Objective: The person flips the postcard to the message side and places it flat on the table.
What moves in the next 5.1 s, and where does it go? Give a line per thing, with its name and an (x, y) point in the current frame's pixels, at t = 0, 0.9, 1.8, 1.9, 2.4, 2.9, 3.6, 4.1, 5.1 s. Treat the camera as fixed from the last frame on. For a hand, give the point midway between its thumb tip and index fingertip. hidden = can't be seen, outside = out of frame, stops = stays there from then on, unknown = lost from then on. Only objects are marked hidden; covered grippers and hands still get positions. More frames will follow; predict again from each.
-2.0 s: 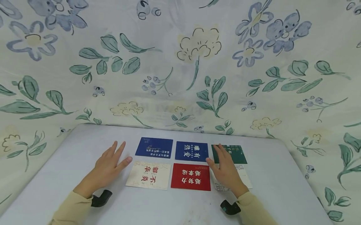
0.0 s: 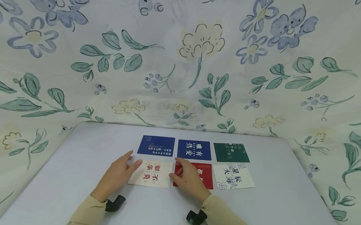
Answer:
cream postcard with red characters: (151, 174) (151, 174) (151, 168) (151, 168) (151, 164) (151, 162) (150, 160) (148, 159) (149, 157)
left hand: (129, 154) (131, 160) (126, 160) (126, 159) (124, 155) (124, 154) (123, 154) (121, 153) (120, 153)

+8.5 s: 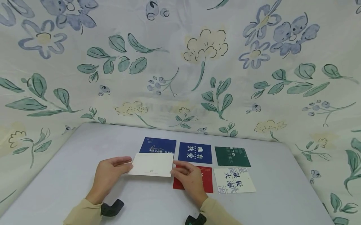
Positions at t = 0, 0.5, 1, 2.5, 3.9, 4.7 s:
cream postcard with red characters: (152, 164) (149, 168) (149, 170) stops
left hand: (123, 160) (123, 162) (123, 164) (123, 165) (125, 149) (132, 139)
right hand: (164, 165) (161, 168) (159, 170) (159, 173) (162, 155) (162, 147)

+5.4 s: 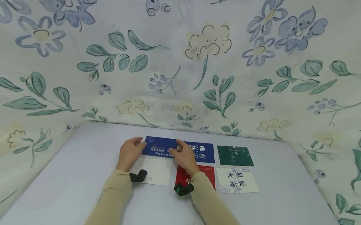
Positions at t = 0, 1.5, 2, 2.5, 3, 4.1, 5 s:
blue postcard with small white text: (159, 147) (160, 141) (159, 140) (159, 139) (159, 138) stops

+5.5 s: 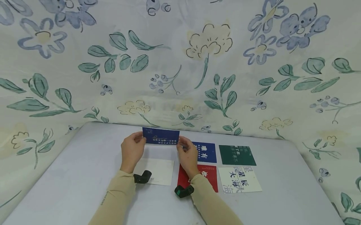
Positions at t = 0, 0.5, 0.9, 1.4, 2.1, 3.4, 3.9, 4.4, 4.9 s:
blue postcard with small white text: (161, 136) (161, 137) (161, 138) (161, 139) (161, 139) (159, 142) stops
left hand: (135, 134) (134, 134) (133, 135) (133, 133) (135, 134) (131, 137) (131, 137) (131, 138) (132, 140)

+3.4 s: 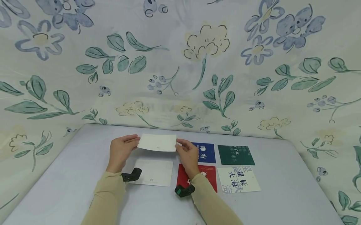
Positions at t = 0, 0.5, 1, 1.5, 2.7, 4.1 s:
left hand: (130, 138) (130, 138) (130, 139) (131, 141) (134, 144) (134, 142)

